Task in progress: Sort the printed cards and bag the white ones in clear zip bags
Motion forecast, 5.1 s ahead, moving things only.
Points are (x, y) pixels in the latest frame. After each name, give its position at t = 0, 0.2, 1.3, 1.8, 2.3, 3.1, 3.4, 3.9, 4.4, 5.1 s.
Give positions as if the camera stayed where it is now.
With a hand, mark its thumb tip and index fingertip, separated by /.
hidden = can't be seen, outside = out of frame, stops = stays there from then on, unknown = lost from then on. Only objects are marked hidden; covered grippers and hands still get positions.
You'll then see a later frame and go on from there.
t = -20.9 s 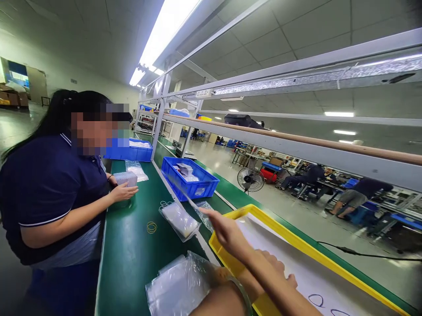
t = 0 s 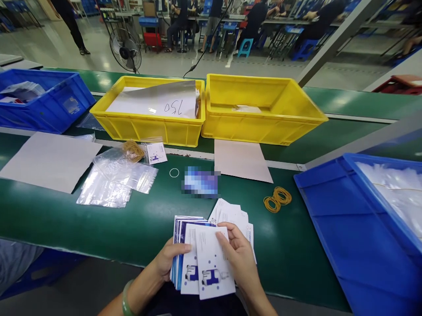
stack of blue and white printed cards: (190, 254) (187, 243) (187, 247) (188, 239) (187, 240) (190, 241) (192, 244) (188, 237) (176, 215) (188, 230)
left hand: (190, 247)/(203, 239) (178, 232)/(197, 232) (189, 235)/(198, 234) (188, 225)/(197, 227) (189, 230)/(197, 225) (189, 219)/(198, 226) (189, 221)/(201, 228) (189, 222)/(202, 224) (184, 220)/(188, 206) (185, 215)/(190, 215)
right hand: (218, 230)/(217, 228) (246, 222)/(246, 216) (223, 229)/(221, 223) (212, 270)/(200, 257) (219, 226)/(216, 219) (223, 275)/(211, 270) (202, 294)/(195, 256) (220, 286)/(205, 274) (212, 250)/(202, 241) (227, 243)/(229, 220)

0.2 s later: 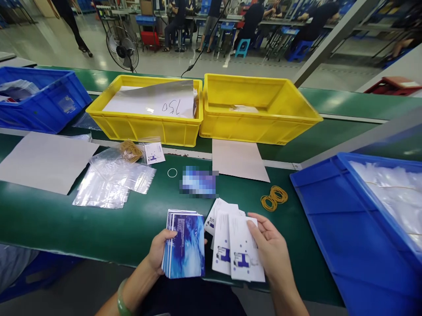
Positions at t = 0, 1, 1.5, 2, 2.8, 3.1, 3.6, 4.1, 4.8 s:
stack of blue and white printed cards: (185, 243) (185, 247) (186, 239) (185, 240) (188, 242) (190, 244) (185, 237) (174, 215) (186, 230)
left hand: (176, 232)/(195, 232) (187, 235)/(196, 234) (186, 226)/(195, 227) (187, 231)/(195, 225) (187, 219)/(195, 226) (187, 221)/(199, 228) (186, 222)/(199, 224) (181, 221)/(186, 206) (182, 215)/(188, 215)
right hand: (243, 221)/(243, 216) (221, 228)/(218, 222) (210, 270)/(198, 257) (217, 226)/(214, 219) (221, 275)/(209, 270) (200, 295)/(193, 257) (218, 286)/(203, 274) (210, 250)/(199, 241) (224, 242)/(226, 220)

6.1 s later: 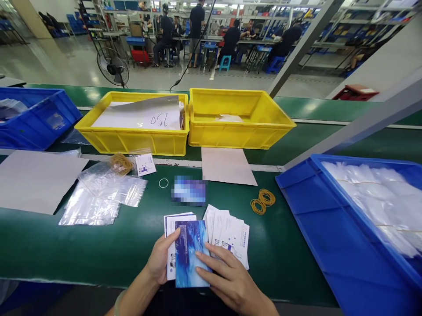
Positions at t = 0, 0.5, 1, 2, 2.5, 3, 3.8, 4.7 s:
stack of blue and white printed cards: (186, 250) (191, 256) (189, 245) (224, 223) (198, 250) (156, 295) (177, 240) (240, 245)
left hand: (181, 228)/(193, 229) (192, 235)/(196, 235) (184, 223)/(195, 226) unknown
right hand: (211, 282)/(197, 272) (215, 240)/(213, 232) (208, 275)/(194, 258) (220, 229)/(223, 204) unknown

